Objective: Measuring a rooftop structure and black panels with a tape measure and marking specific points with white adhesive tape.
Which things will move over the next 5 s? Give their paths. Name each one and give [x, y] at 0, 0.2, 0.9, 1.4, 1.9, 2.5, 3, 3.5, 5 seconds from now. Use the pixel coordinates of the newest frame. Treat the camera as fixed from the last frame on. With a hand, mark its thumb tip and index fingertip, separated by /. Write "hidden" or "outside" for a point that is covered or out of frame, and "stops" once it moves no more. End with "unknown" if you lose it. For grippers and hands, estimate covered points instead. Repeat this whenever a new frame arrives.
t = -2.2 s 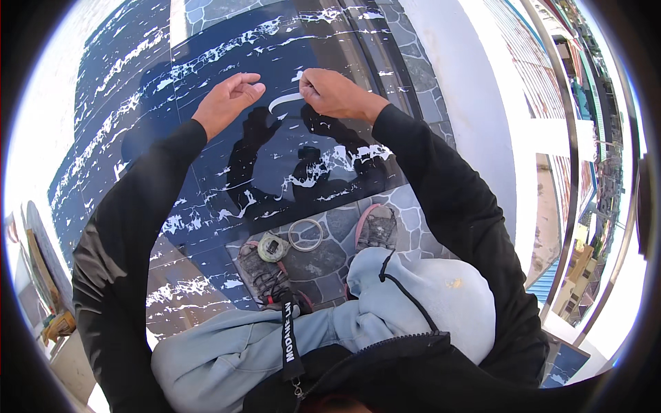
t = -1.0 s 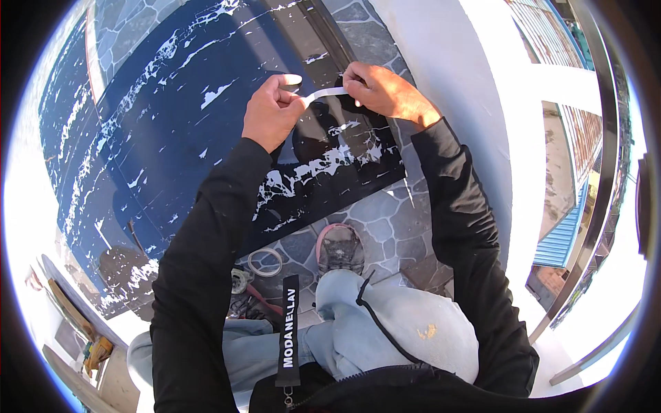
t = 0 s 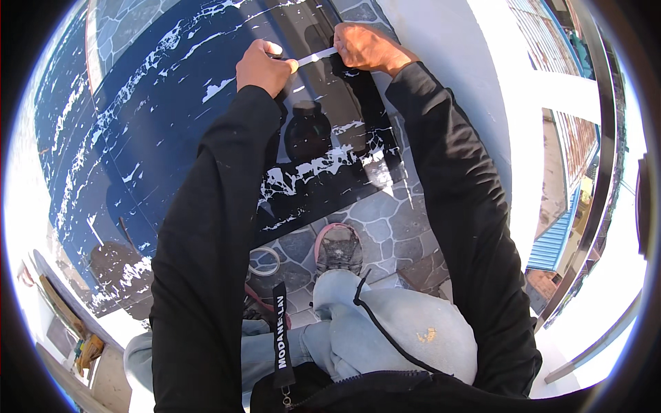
white adhesive tape strip: [317, 56] [318, 56] [315, 57] [311, 58] [301, 62] [317, 56] [296, 65] [305, 62] [292, 71]
left hand: [292, 64]/[273, 56] [293, 64]/[274, 56] [292, 63]/[274, 58] [289, 62]/[271, 59] [289, 66]/[275, 71] [291, 64]/[276, 69] [341, 90]/[323, 55] [328, 98]/[306, 61] [191, 238]/[186, 211]
right hand: [338, 43]/[339, 41] [337, 45]/[340, 45] [335, 46]/[337, 43] [334, 43]/[337, 39] [312, 52]/[339, 43] [337, 39]/[355, 45] [323, 49]/[349, 49] [319, 45]/[351, 46] [204, 213]/[208, 207]

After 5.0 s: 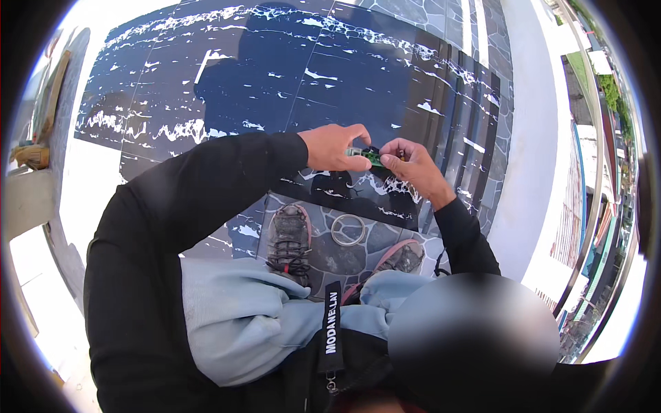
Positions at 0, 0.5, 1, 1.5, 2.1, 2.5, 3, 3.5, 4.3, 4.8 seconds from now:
green tape measure: [365, 155] [367, 97] [382, 98] [381, 98] [387, 101] [382, 104] [391, 105] [387, 104] [381, 102] [390, 103]
small yellow pencil: [401, 154] hidden hidden hidden hidden hidden [494, 152] [498, 157] [496, 154] [491, 149]
left hand: [361, 163]/[359, 145] [262, 74]/[259, 73] [273, 72]/[269, 72] [273, 71]/[271, 70] [282, 69]/[281, 68] [264, 69]/[262, 70] [267, 72]/[265, 72] [275, 73]/[273, 72] [277, 71]/[275, 69] [268, 70]/[266, 70]
right hand: [387, 159]/[384, 159] [473, 130]/[472, 129] [483, 137]/[482, 135] [482, 138]/[480, 138] [494, 147]/[492, 142] [505, 146]/[498, 145] [491, 146]/[488, 146] [490, 146]/[488, 147] stops

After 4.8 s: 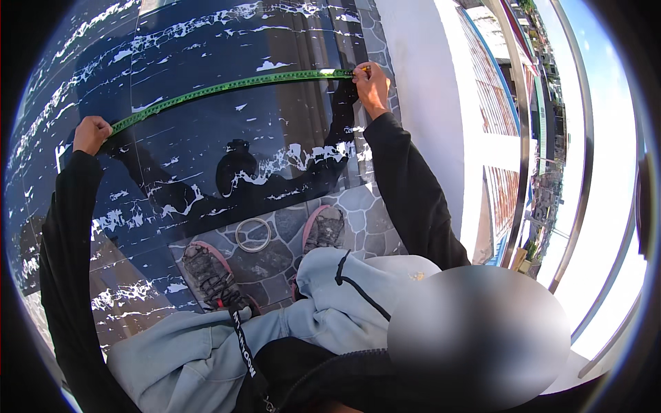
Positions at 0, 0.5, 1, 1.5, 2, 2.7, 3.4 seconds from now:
green tape measure: [227, 86] [228, 87] [229, 88] [229, 84] [222, 76] [222, 75] [224, 66]
small yellow pencil: [366, 69] [364, 71] [364, 72] [368, 72] [365, 71] [364, 70] [374, 84]
right hand: [357, 70]/[357, 70] [356, 70]/[356, 70] [355, 71]/[356, 70] [361, 70]/[360, 71] [358, 70]/[358, 71] [358, 70]/[358, 71] [371, 85]/[365, 82]

